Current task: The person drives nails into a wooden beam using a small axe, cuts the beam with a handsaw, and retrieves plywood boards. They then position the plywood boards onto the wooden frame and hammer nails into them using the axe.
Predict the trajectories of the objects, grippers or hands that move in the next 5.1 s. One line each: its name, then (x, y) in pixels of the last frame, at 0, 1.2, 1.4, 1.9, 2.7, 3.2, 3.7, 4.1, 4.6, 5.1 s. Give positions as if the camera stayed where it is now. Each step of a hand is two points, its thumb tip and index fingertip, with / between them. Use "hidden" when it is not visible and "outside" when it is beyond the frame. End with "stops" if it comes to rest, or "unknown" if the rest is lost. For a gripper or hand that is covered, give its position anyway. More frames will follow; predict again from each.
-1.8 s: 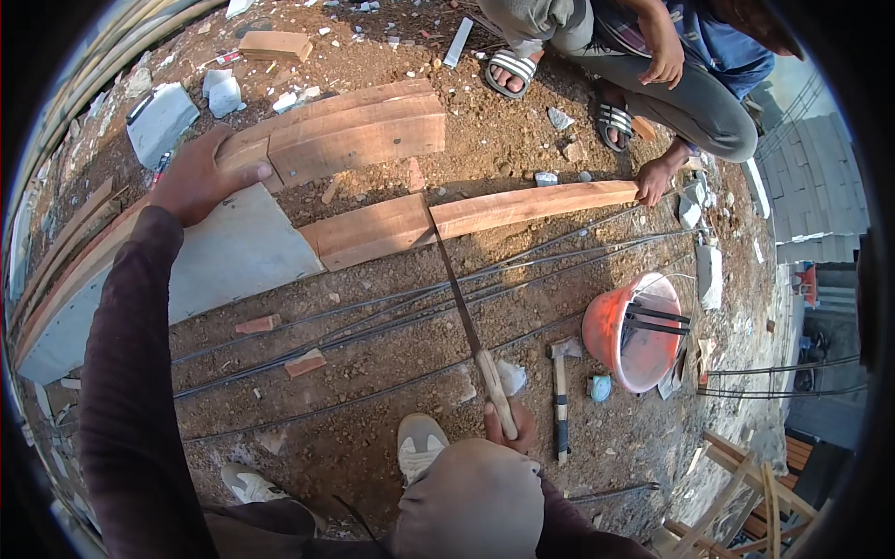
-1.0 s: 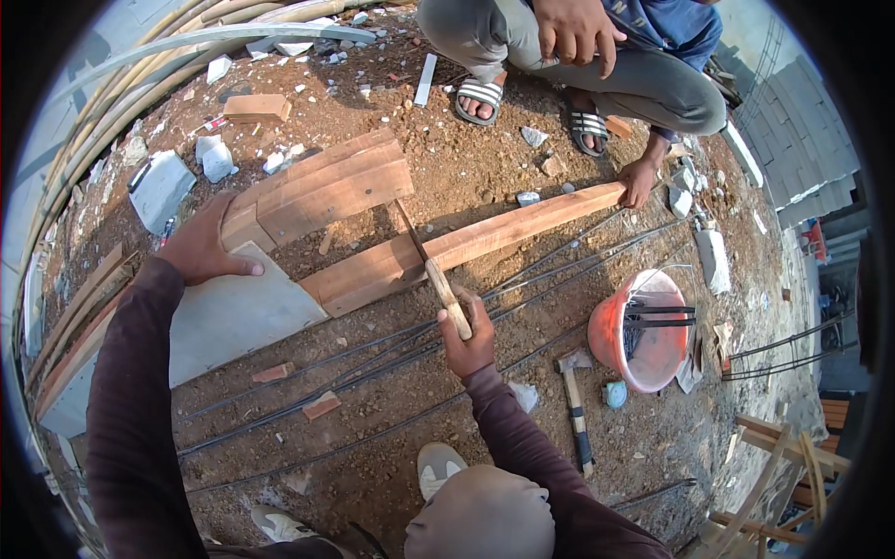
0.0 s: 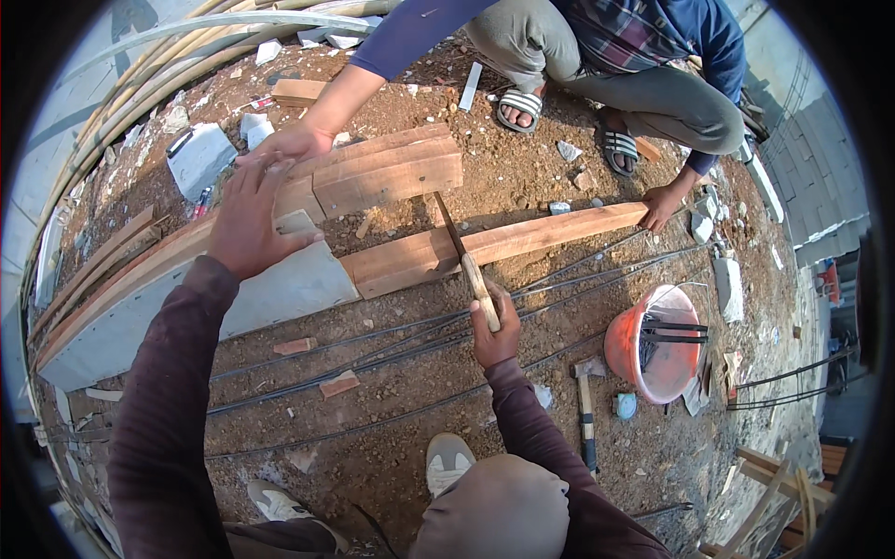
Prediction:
handsaw with wooden handle: (463, 256) (486, 283) (488, 301) (469, 237) (475, 259) (467, 227) (484, 276) (474, 248) (511, 361) (518, 392)
long wooden frame with plywood panels: (161, 300) (147, 285) (154, 289) (149, 287) (146, 279) (141, 274) stops
left hand: (316, 240)/(293, 175) (412, 263)/(390, 217) (417, 275)/(394, 227) (416, 275)/(394, 226) (416, 277)/(392, 227) (411, 271)/(391, 219) (410, 275)/(390, 222) (409, 271)/(392, 212) (412, 282)/(392, 228) (412, 286)/(393, 231)
right hand: (478, 304)/(485, 284) (508, 356)/(517, 325) (509, 367)/(520, 337) (497, 338)/(505, 313) (495, 340)/(507, 312) (489, 316)/(495, 294) (510, 372)/(519, 342) (499, 331)/(509, 306) (518, 413)/(531, 380) (521, 429)/(533, 398)

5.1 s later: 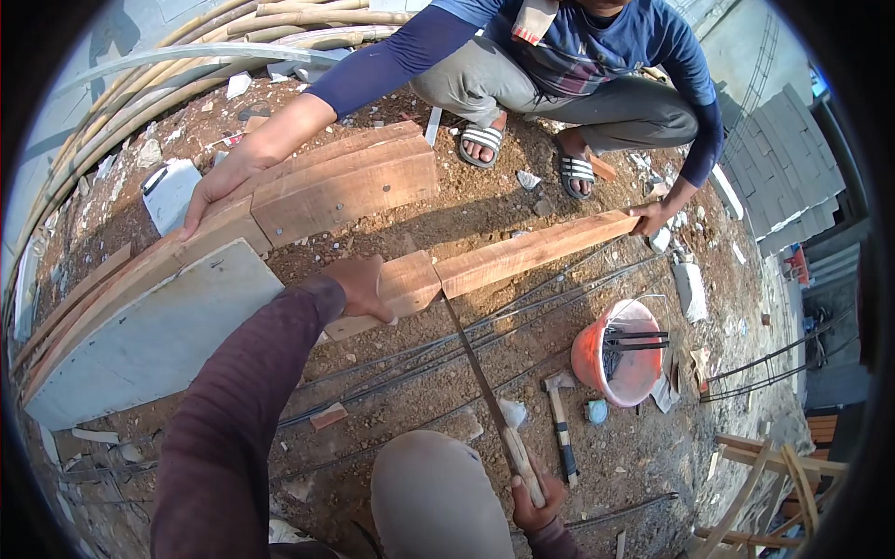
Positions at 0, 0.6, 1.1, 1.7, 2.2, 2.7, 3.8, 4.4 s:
handsaw with wooden handle: (495, 409) (444, 280) (455, 318) (484, 405) (460, 332) (449, 299) (498, 403) (504, 396)
long wooden frame with plywood panels: (133, 319) (130, 324) (130, 323) (131, 321) (129, 322) (125, 330) (127, 328) (173, 354)
right hand: (502, 441)/(509, 413) (468, 385)/(476, 359) (477, 404)/(486, 378) (489, 445)/(502, 419) (478, 413)/(490, 387) (471, 386)/(484, 357) (513, 463)/(522, 446) (543, 457)/(550, 441)

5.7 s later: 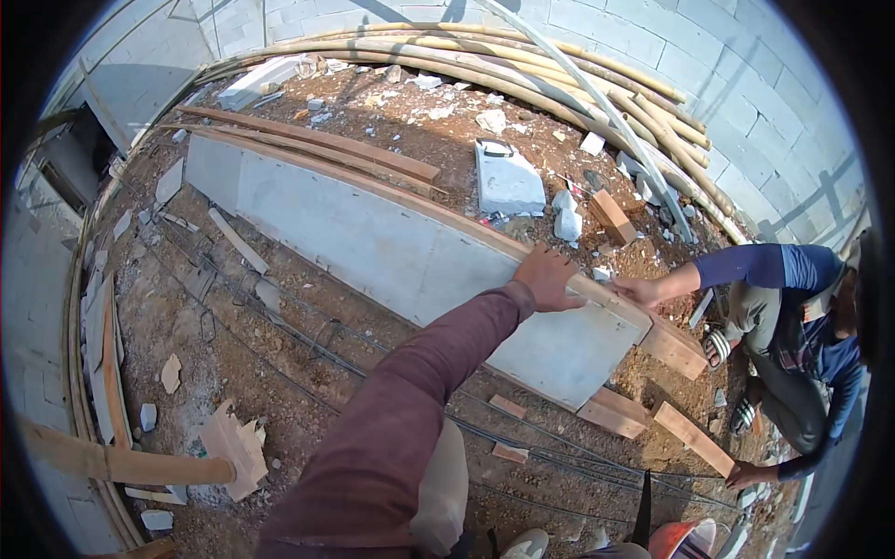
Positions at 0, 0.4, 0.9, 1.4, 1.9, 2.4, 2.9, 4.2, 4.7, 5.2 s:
handsaw with wooden handle: (642, 524) outside outside outside (708, 551) hidden hidden hidden hidden hidden
long wooden frame with plywood panels: (385, 245) (402, 255) (377, 243) (377, 243) (377, 243) (377, 243) (377, 243) (406, 308) (407, 311) (393, 307)
left hand: (583, 305)/(568, 271) (574, 290)/(560, 265) (276, 500)/(265, 493) outside outside (126, 272)/(147, 315) (296, 166)/(284, 187) (605, 309)/(590, 335) (602, 320)/(586, 340) (587, 323)/(572, 337)
right hand: outside outside outside outside outside outside (657, 395)/(655, 421) (574, 303)/(583, 312) (571, 308)/(580, 316) (564, 317)/(573, 323)

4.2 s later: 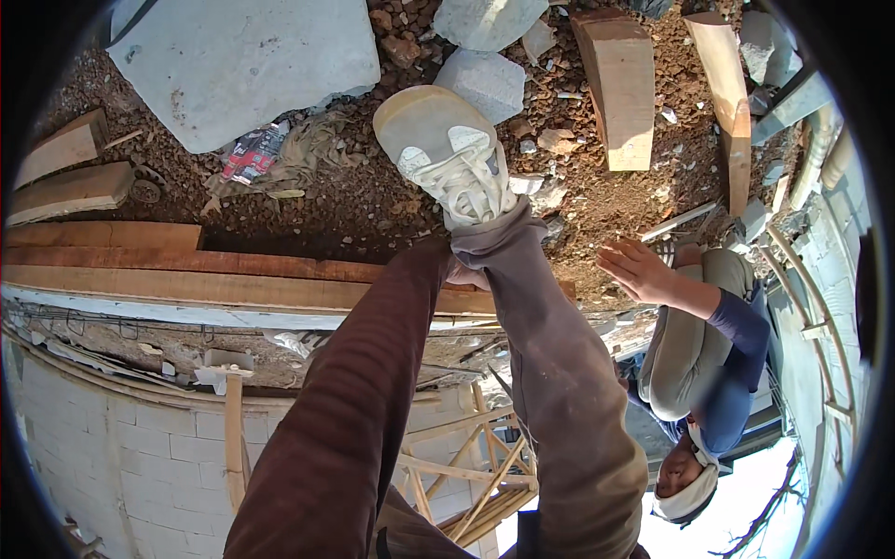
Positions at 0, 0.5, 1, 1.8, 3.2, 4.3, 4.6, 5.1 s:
handsaw with wooden handle: hidden hidden hidden (507, 476) hidden (64, 395) (70, 389) (78, 427)
long wooden frame with plywood panels: (238, 291) (241, 293) (227, 296) (151, 270) (34, 245) stops
plywood board with reddish edge stripe: hidden hidden hidden hidden (85, 362) (85, 362) (80, 357) (71, 417)
left hand: (496, 266)/(478, 241) (488, 271)/(470, 248) (467, 261)/(452, 239) (463, 292)/(449, 260) (194, 478)/(196, 462) (107, 368)/(115, 362) (109, 358)/(118, 352) (89, 419)/(91, 411)
right hand: (459, 215)/(479, 199) (453, 216)/(476, 195) (441, 218)/(465, 193) (478, 269)/(482, 224) (256, 498)/(260, 492) (67, 418)/(64, 413) (68, 417)/(70, 416) (84, 449)/(84, 445)

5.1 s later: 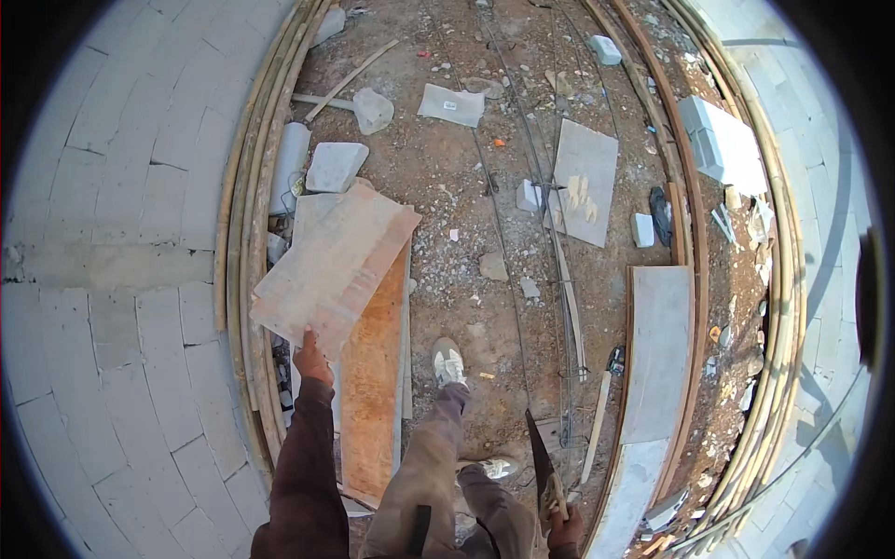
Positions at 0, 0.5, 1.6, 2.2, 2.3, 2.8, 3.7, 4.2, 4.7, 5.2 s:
handsaw with wooden handle: (544, 472) (593, 554) outside outside outside outside (536, 322) (397, 392) (462, 492) (412, 347)
plywood board with reddish edge stripe: (336, 268) (574, 369) (594, 512) (590, 408) (604, 425) (520, 368) (368, 255) stops
grey plywood board with peeled patch: (583, 182) (583, 182) (583, 182) (583, 182) (583, 182) (583, 182) (583, 182) (583, 182) (579, 175) (735, 172)
left hand: (307, 324)/(315, 325) (479, 419)/(487, 399) (608, 500)/(587, 498) (555, 515)/(547, 493) (586, 528)/(584, 513) (483, 482)/(489, 470) (536, 349)/(551, 372) (422, 444)/(411, 442) (484, 527)/(475, 548) (411, 363)/(402, 380)
right hand: (555, 505)/(558, 504) outside outside outside outside outside (547, 421)/(553, 383) (601, 232)/(607, 235) (596, 206)/(600, 210) (743, 253)/(749, 232)

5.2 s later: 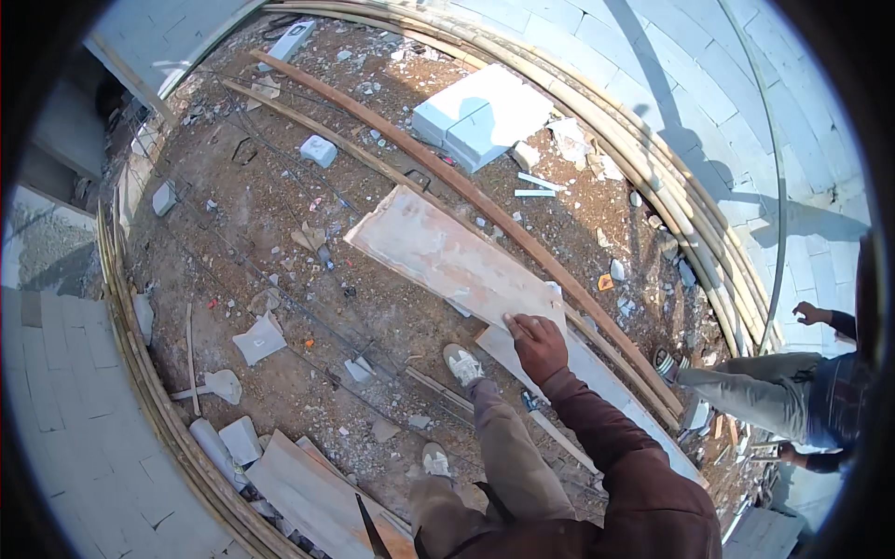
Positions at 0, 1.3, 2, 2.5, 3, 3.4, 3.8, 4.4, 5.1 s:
handsaw with wooden handle: (375, 535) (547, 461) (581, 497) (656, 467) (698, 488) (698, 520) (664, 537) hidden hidden
grey plywood board with peeled patch: (454, 263) outside outside outside outside (700, 556) (712, 539) (697, 496) (693, 489)
left hand: (381, 545)/(387, 553) (518, 490)/(505, 475) (556, 518)/(561, 509) (648, 483)/(642, 476) (694, 504)/(691, 499) (695, 538)/(693, 531) (660, 555)/(657, 549) outside/(607, 556) (580, 551)/(574, 548)
right hand: (519, 337)/(508, 316) outside outside outside outside outside (707, 549)/(697, 547) (691, 507)/(679, 507) (699, 496)/(702, 499)

